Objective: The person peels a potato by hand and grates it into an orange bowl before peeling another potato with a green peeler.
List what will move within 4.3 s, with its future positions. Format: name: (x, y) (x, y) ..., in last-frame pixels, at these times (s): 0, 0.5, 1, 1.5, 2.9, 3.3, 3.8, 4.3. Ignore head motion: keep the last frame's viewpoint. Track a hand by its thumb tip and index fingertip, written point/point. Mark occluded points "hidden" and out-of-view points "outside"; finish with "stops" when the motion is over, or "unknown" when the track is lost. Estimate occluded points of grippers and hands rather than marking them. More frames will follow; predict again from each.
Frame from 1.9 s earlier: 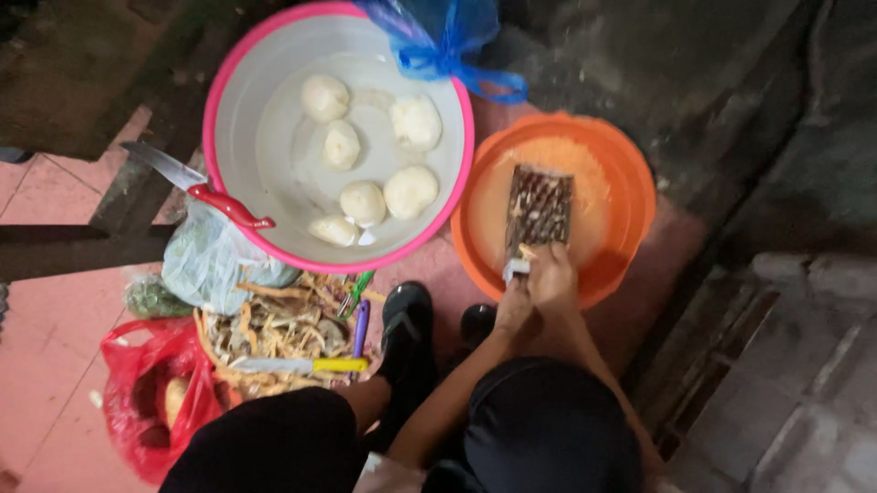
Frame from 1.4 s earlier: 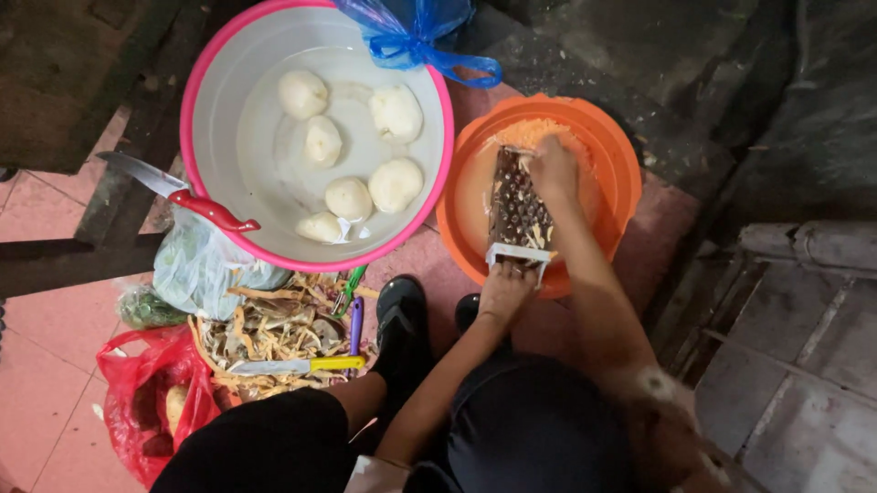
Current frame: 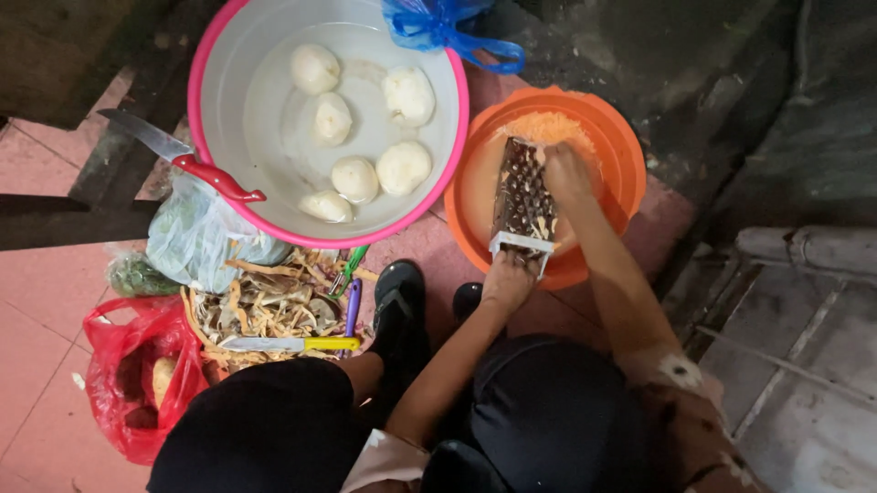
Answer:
small peeled sweet potato piece: (540, 156) (529, 173) (519, 191) hidden (539, 222) (567, 207) (555, 222) (538, 236)
right hand: (551, 163)/(547, 154) (531, 170)/(528, 162) (528, 204)/(523, 196) (540, 236)/(536, 229) (545, 220)/(545, 208) (559, 211)/(562, 197) (564, 227)/(562, 214) (545, 242)/(550, 221)

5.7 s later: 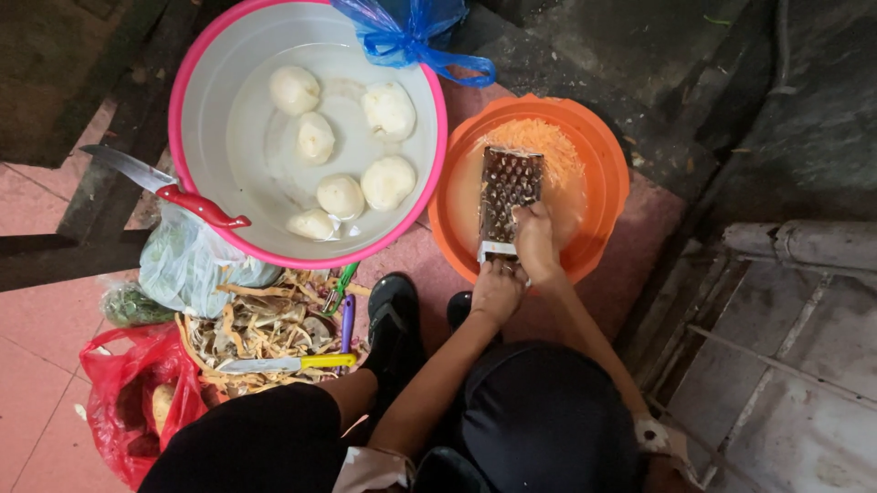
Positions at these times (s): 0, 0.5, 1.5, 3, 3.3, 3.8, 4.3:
metal box grater with white handle: (508, 203) (509, 205) (499, 203) (501, 204) (498, 202) (498, 199) (489, 197)
small peeled sweet potato piece: (517, 211) (517, 167) (500, 182) (492, 187) (492, 151) (491, 189) (485, 174)
right hand: (520, 220)/(515, 213) (524, 165)/(521, 167) (503, 178)/(501, 182) (501, 188)/(493, 184) (501, 149)/(493, 147) (499, 193)/(490, 190) (493, 174)/(487, 176)

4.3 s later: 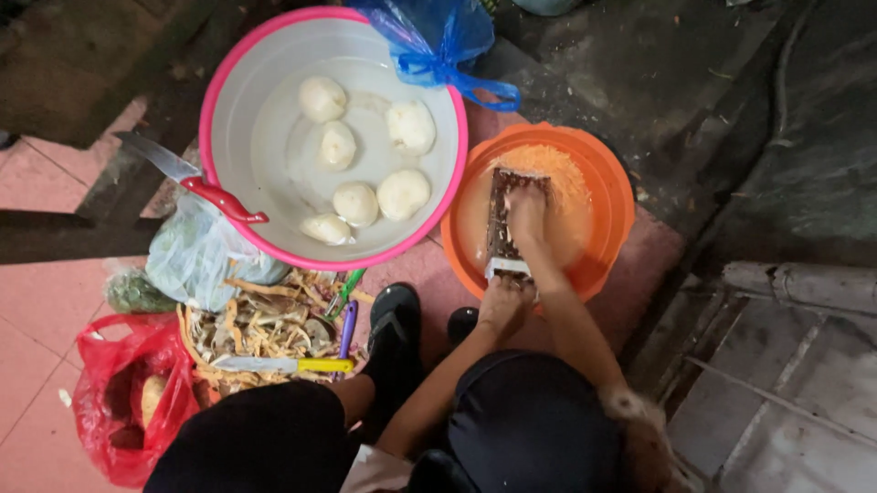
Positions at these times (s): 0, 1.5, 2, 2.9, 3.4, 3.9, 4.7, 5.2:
metal box grater with white handle: (511, 222) (537, 228) (664, 247) (541, 254) stops
small peeled sweet potato piece: (508, 200) (555, 253) (668, 248) (553, 267) (549, 269) hidden hidden hidden
left hand: (526, 298)/(524, 291) (531, 284)/(518, 265) (672, 247)/(641, 223) (478, 248)/(482, 215) stops
right hand: (516, 201)/(510, 203) (563, 256)/(560, 249) (670, 259)/(675, 247) (544, 277)/(538, 265) (547, 279)/(540, 268) (545, 277)/(542, 268) (546, 280)/(540, 276) (537, 282)/(529, 268)

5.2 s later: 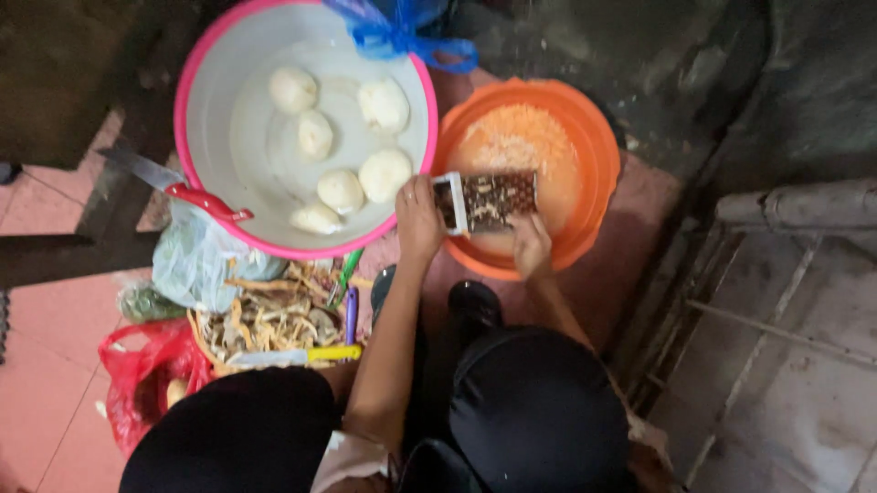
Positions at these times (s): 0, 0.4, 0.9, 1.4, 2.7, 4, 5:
right hand: (489, 230)/(478, 216) (493, 227)/(484, 219) (496, 223)/(485, 215) (499, 228)/(491, 214) (491, 216)/(483, 214) (487, 214)/(491, 210) (498, 218)/(504, 216)

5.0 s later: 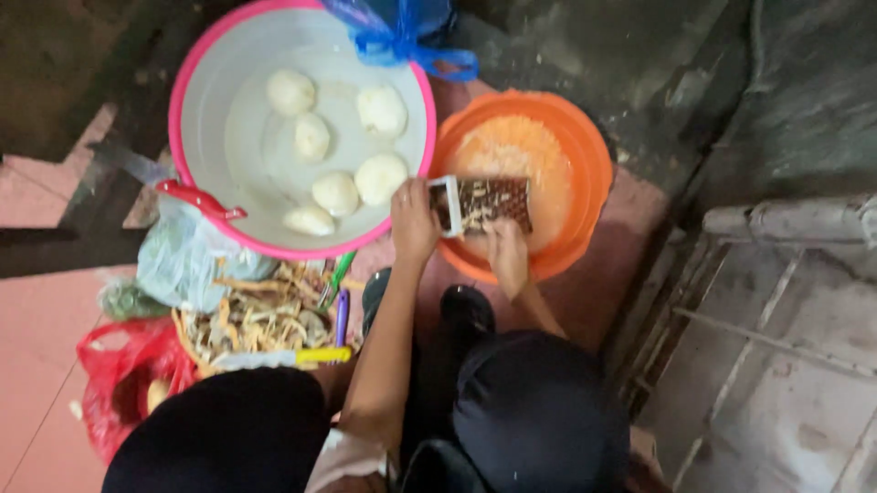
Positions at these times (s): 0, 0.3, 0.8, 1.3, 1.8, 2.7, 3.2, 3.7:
right hand: (495, 219)/(501, 217) (490, 220)/(493, 218) (494, 229)/(493, 220) (489, 226)/(490, 218) (487, 226)/(486, 220) (487, 226)/(485, 223) (486, 225)/(484, 222) (557, 155)/(558, 156)

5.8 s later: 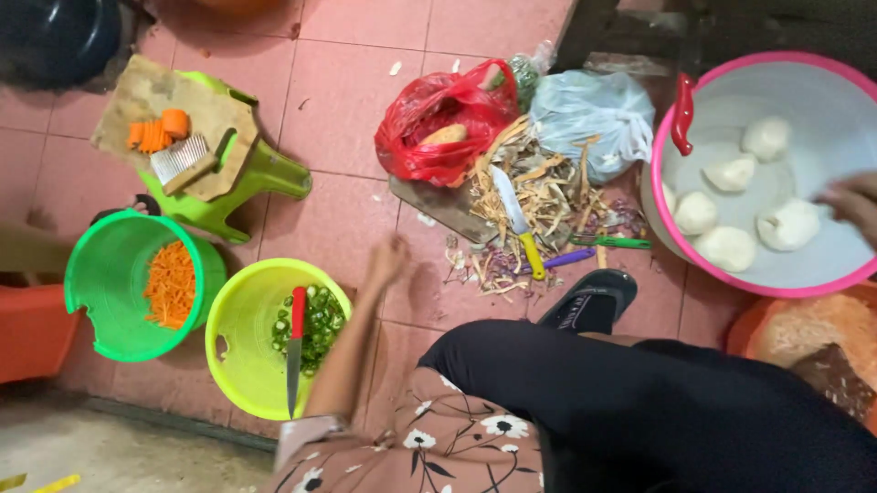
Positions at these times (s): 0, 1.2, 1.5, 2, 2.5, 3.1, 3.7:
yellow-handled knife: (518, 223) (518, 223) (518, 223) (518, 223) (518, 223) (529, 215) (554, 142)
whole unpeeled sweet potato: (444, 137) (444, 137) (444, 137) (444, 137) (444, 137) (427, 143) (406, 108)
left hand: (402, 243)/(405, 243) (382, 282)/(358, 255) (351, 258)/(336, 244) (321, 224)/(327, 229) (404, 103)/(405, 104) (438, 152)/(419, 133) (394, 104)/(400, 101)
right hand: (797, 177)/(796, 190) (522, 190)/(518, 175) (457, 141)/(448, 108) (479, 208)/(483, 193) (496, 238)/(511, 226) (511, 199)/(520, 196) (552, 163)/(570, 148)

